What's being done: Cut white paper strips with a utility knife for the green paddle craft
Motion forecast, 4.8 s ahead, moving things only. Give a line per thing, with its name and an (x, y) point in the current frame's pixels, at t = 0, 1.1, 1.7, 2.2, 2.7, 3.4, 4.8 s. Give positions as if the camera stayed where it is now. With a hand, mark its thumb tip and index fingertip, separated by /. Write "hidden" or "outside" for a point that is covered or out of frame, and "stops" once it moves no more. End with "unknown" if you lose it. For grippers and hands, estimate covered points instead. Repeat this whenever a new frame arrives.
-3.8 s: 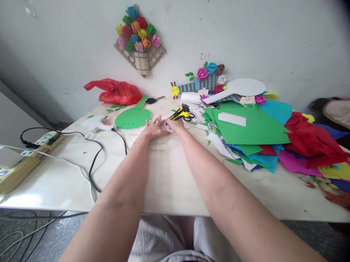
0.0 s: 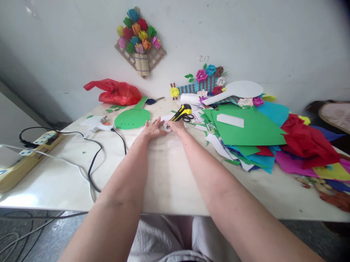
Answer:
yellow and black utility knife: (179, 112) (191, 113) (191, 113) (191, 113) (192, 114) (190, 115) (189, 112)
long narrow white strip: (139, 134) (139, 134) (158, 131) (153, 132) (156, 139) (134, 132) (134, 132)
left hand: (165, 132)/(164, 121) (167, 132)/(161, 119) (155, 124)/(159, 127) (151, 121)/(156, 121) (156, 118)/(157, 114) (165, 127)/(164, 120) (175, 134)/(166, 118)
right hand: (167, 123)/(167, 123) (173, 119)/(172, 119) (173, 118)/(173, 118) (173, 118)/(173, 118) (174, 118)/(175, 117) (174, 116)/(174, 117) (180, 117)/(179, 119)

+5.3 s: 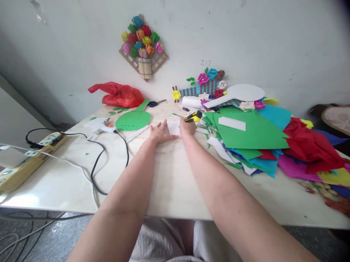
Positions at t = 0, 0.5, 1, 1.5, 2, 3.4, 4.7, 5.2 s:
yellow and black utility knife: (192, 116) (190, 117) (184, 115) (181, 115) (178, 115) stops
right hand: (182, 119)/(180, 121) (180, 118)/(178, 121) (170, 118)/(170, 120) (169, 119)/(169, 121) (168, 119)/(168, 123) stops

